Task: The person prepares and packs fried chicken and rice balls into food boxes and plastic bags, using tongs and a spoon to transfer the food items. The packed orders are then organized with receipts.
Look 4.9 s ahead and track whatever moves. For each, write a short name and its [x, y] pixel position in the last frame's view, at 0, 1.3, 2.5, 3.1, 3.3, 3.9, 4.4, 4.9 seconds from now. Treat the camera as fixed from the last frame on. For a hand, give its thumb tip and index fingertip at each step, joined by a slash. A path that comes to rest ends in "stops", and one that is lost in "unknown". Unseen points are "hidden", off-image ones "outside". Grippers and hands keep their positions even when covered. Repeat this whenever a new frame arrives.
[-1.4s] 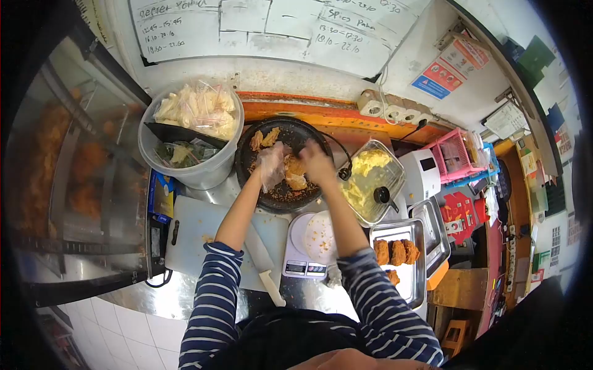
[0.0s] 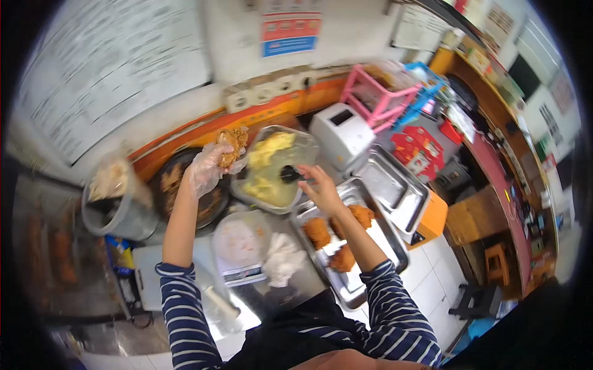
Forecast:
left hand: [230, 149]/[237, 143] [437, 135]/[441, 127] [191, 320]/[167, 310] [114, 240]/[127, 234] [113, 248]/[126, 243] [138, 290]/[148, 274] [148, 314]/[136, 310] [157, 339]/[144, 342]
right hand: [301, 184]/[300, 167] [444, 159]/[447, 153] [122, 263]/[126, 260] [161, 285]/[156, 268] [151, 278]/[148, 270] [120, 236]/[119, 237] [133, 285]/[133, 266] [117, 248]/[112, 237]

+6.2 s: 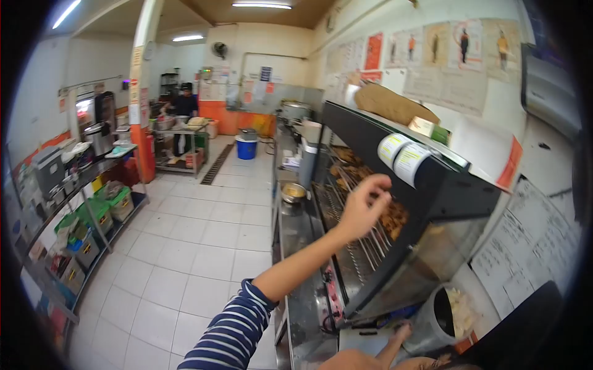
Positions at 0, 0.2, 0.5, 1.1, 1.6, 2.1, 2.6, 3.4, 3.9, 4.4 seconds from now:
white paper receipt: [410, 163] [410, 163] [415, 168] [448, 299] hidden hidden hidden hidden hidden hidden
left hand: [387, 196]/[388, 181] [394, 173]/[390, 164] [409, 166]/[403, 159] [428, 328]/[449, 294] unknown
right hand: [407, 320]/[404, 320] [409, 330]/[406, 325] [370, 363]/[371, 355] outside unknown

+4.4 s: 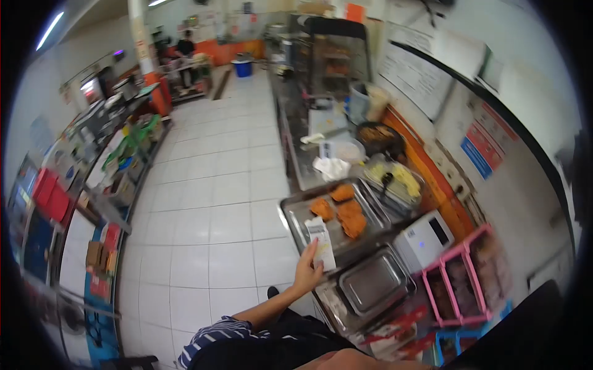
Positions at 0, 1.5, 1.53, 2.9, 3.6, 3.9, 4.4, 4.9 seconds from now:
white paper receipt: [321, 243] [419, 363] [415, 361] hidden hidden hidden hidden hidden
white paper receipt: [302, 19] [302, 19] [302, 19] [302, 19] [244, 104] [248, 107] [267, 97] [288, 95]
left hand: [322, 262]/[319, 239] [363, 315]/[374, 289] [359, 309]/[369, 284] [183, 151]/[179, 150] [233, 88]/[231, 79] [232, 89]/[233, 79] [256, 81]/[255, 69] [278, 79]/[279, 68]
right hand: [462, 365]/[468, 366] outside [410, 369]/[419, 368] [289, 35]/[292, 31] [237, 87]/[235, 86] [244, 116]/[245, 118] [284, 130]/[281, 130] [362, 91]/[370, 89]

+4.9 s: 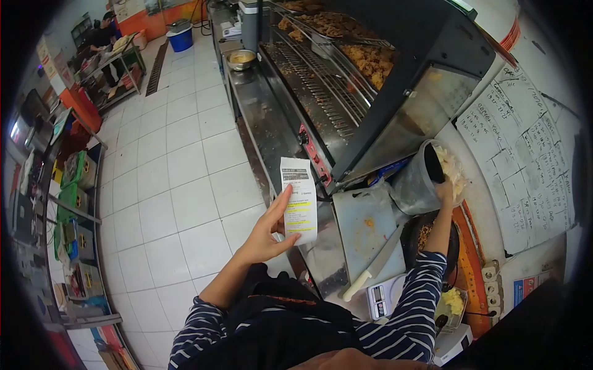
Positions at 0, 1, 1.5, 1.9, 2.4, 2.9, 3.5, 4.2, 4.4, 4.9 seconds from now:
white paper receipt: [298, 200] [361, 178] [380, 227] [381, 316] outside outside [410, 335] [444, 310] [445, 313] [452, 302]
black measuring spoon: [442, 321] [442, 321] [442, 321] [442, 321] [442, 321] [442, 321] [442, 321] [443, 326] [448, 318] [454, 315]
small green sauce packet: hidden hidden [450, 178] [398, 340] outside outside hidden hidden hidden hidden
clear container of scrambled egg: [451, 306] [451, 306] [451, 306] [451, 306] [451, 306] [451, 306] [451, 306] [445, 308] [445, 309] [439, 307]
left hand: [296, 235]/[288, 186] [335, 203]/[359, 175] [347, 242]/[376, 222] [365, 322]/[389, 303] outside/[415, 364] outside/[394, 365] [418, 346]/[430, 335] [437, 319]/[438, 316] [440, 320]/[441, 318] [457, 302]/[463, 300]
right hand: [437, 179]/[447, 173] [422, 184]/[423, 183] [455, 179]/[453, 181] [402, 338]/[408, 337] outside outside [441, 349]/[442, 346] [441, 339]/[441, 334] [443, 325]/[442, 324] [446, 321]/[444, 320]

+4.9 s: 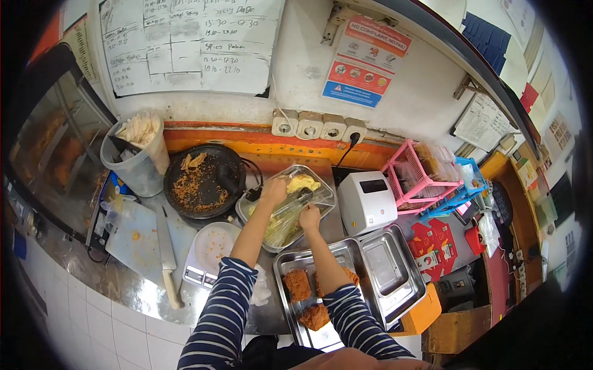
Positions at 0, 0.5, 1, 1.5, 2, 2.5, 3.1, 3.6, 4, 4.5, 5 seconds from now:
white paper receipt: [283, 191] [285, 175] [285, 175] [275, 182] [250, 225] [250, 224] [252, 230] [255, 227] [272, 217] [384, 236] [444, 235]
black measuring spoon: [305, 194] [295, 190] [292, 198] [296, 205] [273, 220] [266, 226] [274, 236] [288, 228] [322, 220] [458, 256] [499, 254]
left hand: [284, 185]/[290, 176] [278, 189]/[287, 183] [276, 191]/[287, 180] [275, 195]/[288, 182] [269, 248]/[255, 232] [276, 247]/[254, 233] [272, 249]/[259, 231] [274, 249]/[263, 230] [292, 245]/[276, 224] [396, 258]/[389, 240] [449, 255]/[448, 237]
right hand: [304, 207]/[303, 209] [297, 201]/[294, 196] [299, 203]/[295, 198] [303, 210]/[298, 208] [291, 231]/[288, 229] [282, 236]/[280, 234] [296, 235]/[287, 233] [312, 231]/[303, 228] [343, 228]/[334, 223] [471, 256]/[462, 256] [506, 264]/[501, 262]

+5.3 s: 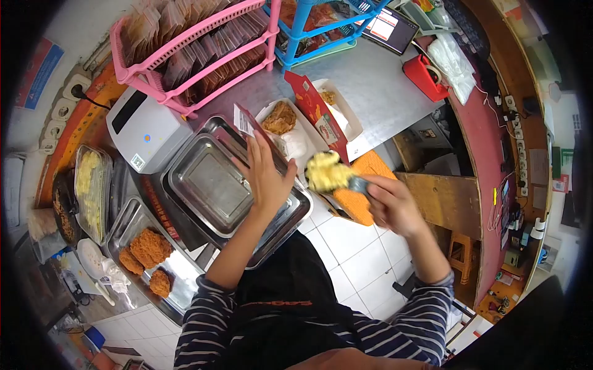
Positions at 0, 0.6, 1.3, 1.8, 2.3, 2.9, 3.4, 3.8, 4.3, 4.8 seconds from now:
white paper receipt: [245, 123] [229, 132] [80, 267] [66, 226] [86, 244] [87, 240] [101, 256] [117, 273] [135, 237] [119, 306]
black measuring spoon: [328, 173] [318, 143] [89, 221] [90, 213] [94, 227] [94, 233] [97, 216] [273, 146] [321, 150] [130, 216]
left hand: [292, 161]/[256, 133] [276, 177]/[239, 146] [100, 263]/[83, 263] [85, 235]/[70, 227] [96, 247]/[92, 244] [96, 245]/[92, 238] [92, 267]/[81, 262] [121, 276]/[111, 268] [141, 247]/[127, 234] [129, 309]/[113, 307]
right hand: [372, 186]/[354, 183] [343, 174]/[331, 158] [100, 218]/[101, 214] [93, 216]/[96, 212] [92, 227]/[95, 223] [92, 228]/[95, 229] [109, 212]/[110, 214] [306, 167]/[300, 178] [338, 174]/[332, 162] [157, 218]/[151, 212]

